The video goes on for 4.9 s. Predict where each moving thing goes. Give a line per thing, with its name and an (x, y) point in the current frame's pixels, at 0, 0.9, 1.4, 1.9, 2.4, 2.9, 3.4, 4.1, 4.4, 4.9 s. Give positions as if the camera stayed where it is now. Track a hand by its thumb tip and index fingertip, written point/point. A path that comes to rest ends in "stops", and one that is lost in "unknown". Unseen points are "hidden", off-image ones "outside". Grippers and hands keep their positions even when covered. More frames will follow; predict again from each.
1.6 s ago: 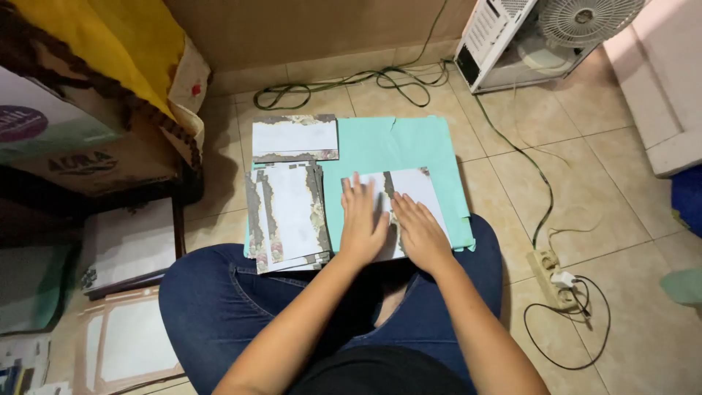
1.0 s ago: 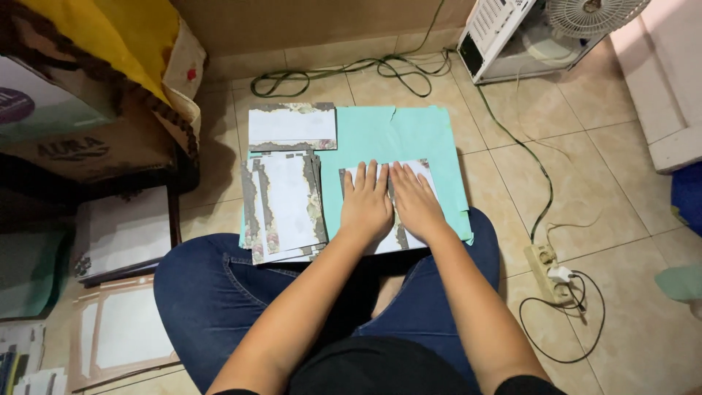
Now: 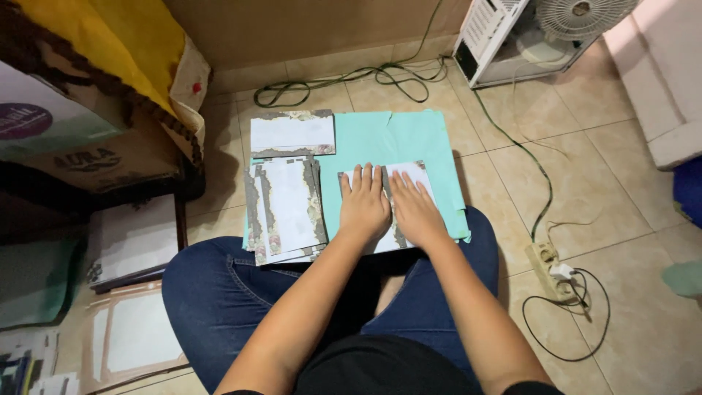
white card with gray floral border: (367, 211) (370, 210) (369, 209) (367, 210) (366, 210) (366, 212) (365, 211) (368, 212) (369, 210) (294, 207)
left hand: (382, 195)/(377, 169) (387, 192)/(383, 168) (383, 189)/(377, 167) (382, 190)/(379, 167) (382, 189)/(379, 167) (380, 189)/(373, 166) (393, 205)/(394, 183) (392, 263)/(402, 231) (391, 258)/(394, 243) (312, 247)/(337, 229)
right hand: (399, 202)/(390, 178) (408, 234)/(398, 207) (395, 193)/(383, 169) (398, 206)/(390, 181) (405, 233)/(396, 207) (393, 191)/(385, 168) (400, 220)/(395, 196) (410, 192)/(398, 173) (410, 191)/(398, 174) (402, 192)/(401, 173)

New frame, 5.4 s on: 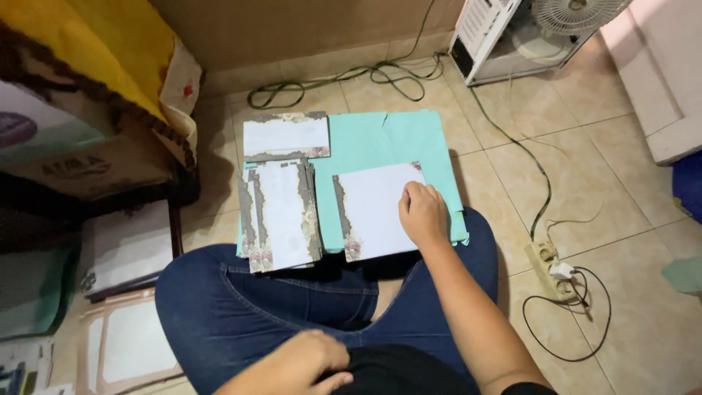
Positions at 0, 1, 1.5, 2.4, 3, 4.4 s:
white card with gray floral border: (383, 212) (383, 200) (370, 202) (365, 203) (353, 219) (363, 214)
left hand: (348, 384)/(336, 379) (393, 214)/(389, 187) (387, 201)/(388, 188) (383, 202)/(387, 189) (354, 200)/(351, 170) (377, 193)/(372, 169)
right hand: (407, 195)/(408, 195) (420, 209)/(433, 193) (399, 215)/(388, 202) (440, 200)/(410, 191) (395, 224)/(387, 199) (392, 192)/(383, 169)

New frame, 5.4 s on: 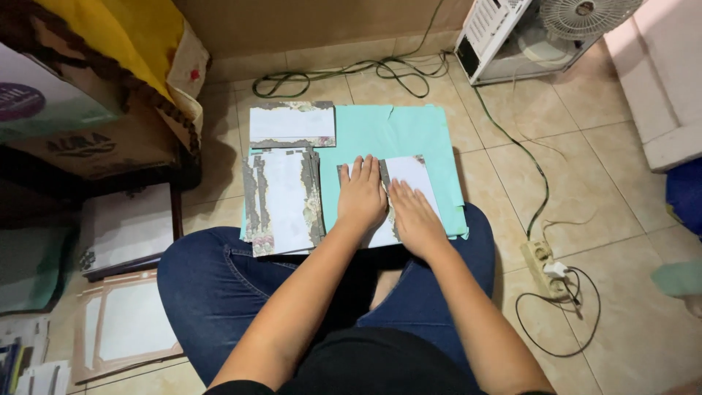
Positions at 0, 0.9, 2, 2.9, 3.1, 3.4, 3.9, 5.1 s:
white card with gray floral border: (367, 203) (363, 201) (364, 199) (367, 203) (365, 212) (330, 191) (284, 201) (284, 201)
white card with gray floral border: (411, 191) (411, 191) (411, 191) (411, 191) (411, 191) (411, 191) (411, 191) (385, 197)
left hand: (379, 182)/(375, 160) (382, 184)/(381, 160) (387, 209)/(385, 181) (399, 241)/(398, 204) (368, 256)/(393, 218) (335, 237)/(360, 212) (368, 226)/(367, 207) (392, 189)/(388, 181)
right hand: (398, 210)/(389, 186) (399, 227)/(396, 202) (396, 194)/(389, 170) (408, 173)/(402, 154) (407, 170)/(402, 156) (401, 173)/(401, 160) (397, 176)/(399, 182) (395, 230)/(399, 197)

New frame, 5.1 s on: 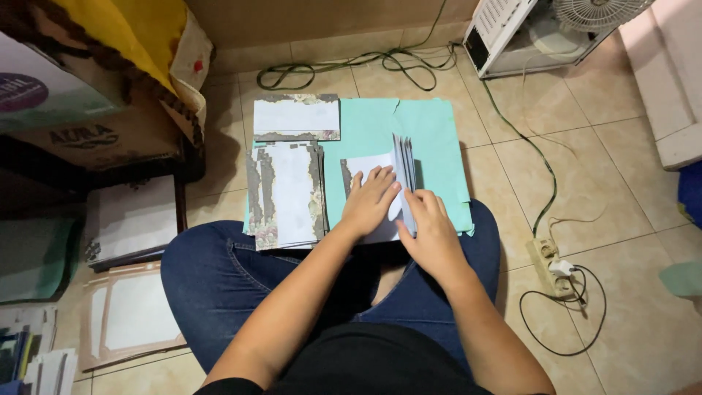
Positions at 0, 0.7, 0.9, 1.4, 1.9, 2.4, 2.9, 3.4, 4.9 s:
white card with gray floral border: (393, 194) (374, 197) stops
left hand: (399, 185)/(394, 177) (389, 187)/(384, 157) (395, 187)/(396, 167) (388, 188)/(386, 164) (385, 187)/(379, 160) (388, 183)/(384, 158) (384, 182)/(379, 156) (383, 180)/(378, 155) (394, 216)/(388, 185)
right hand: (401, 226)/(405, 193) (403, 214)/(394, 189) (402, 215)/(394, 192) (402, 199)/(395, 175) (399, 181)/(384, 156) (405, 214)/(397, 187) (405, 214)/(392, 187) (398, 175)/(385, 150) (394, 175)/(382, 151)

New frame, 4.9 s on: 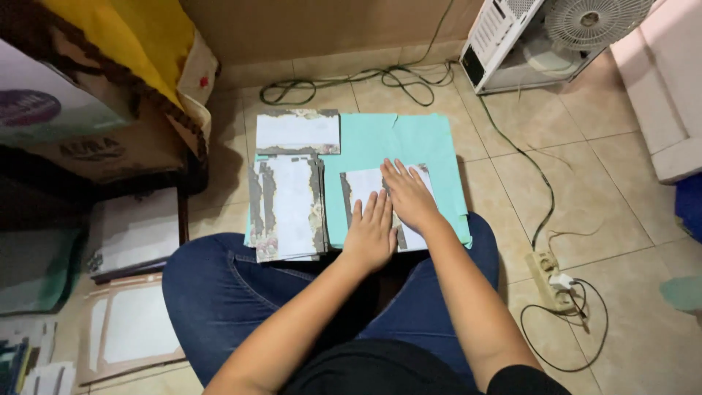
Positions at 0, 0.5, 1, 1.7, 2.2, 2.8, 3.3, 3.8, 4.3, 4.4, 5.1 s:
white card with gray floral border: (370, 211) (370, 211) (369, 215) (290, 207) stops
white card with gray floral border: (415, 205) (415, 205) (415, 205) (415, 205) (415, 205) (393, 213) (387, 213) (383, 216) (383, 214) (379, 213) (372, 211)
left hand: (393, 229)/(388, 199) (394, 230)/(389, 200) (400, 265)/(403, 224) (314, 246)/(329, 227) (395, 218)/(393, 191) (399, 217)/(391, 186) (406, 204)/(393, 188) (410, 200)/(393, 191) (386, 204)/(390, 191) (379, 201)/(373, 173) (385, 198)/(384, 173)
right hand: (393, 189)/(381, 165) (402, 207)/(389, 184) (410, 181)/(398, 165) (402, 185)/(398, 170) (408, 187)/(406, 178) (425, 212)/(437, 200) (418, 212)/(418, 197) (412, 213)/(404, 203) (413, 220)/(409, 193) (403, 221)/(398, 195) (403, 234)/(392, 209)

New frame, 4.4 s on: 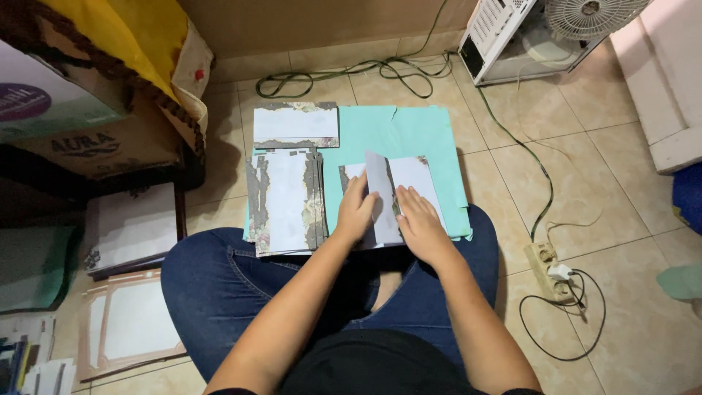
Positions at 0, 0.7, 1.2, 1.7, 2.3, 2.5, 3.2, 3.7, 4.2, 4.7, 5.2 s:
right hand: (400, 214)/(396, 188) (401, 227)/(389, 203) (400, 215)/(393, 191) (391, 183)/(384, 162) (393, 196)/(381, 173) (389, 190)/(381, 168) (390, 184)/(382, 163) (394, 199)/(386, 176) (402, 219)/(394, 197) (394, 191)/(384, 168) (397, 200)/(388, 176)

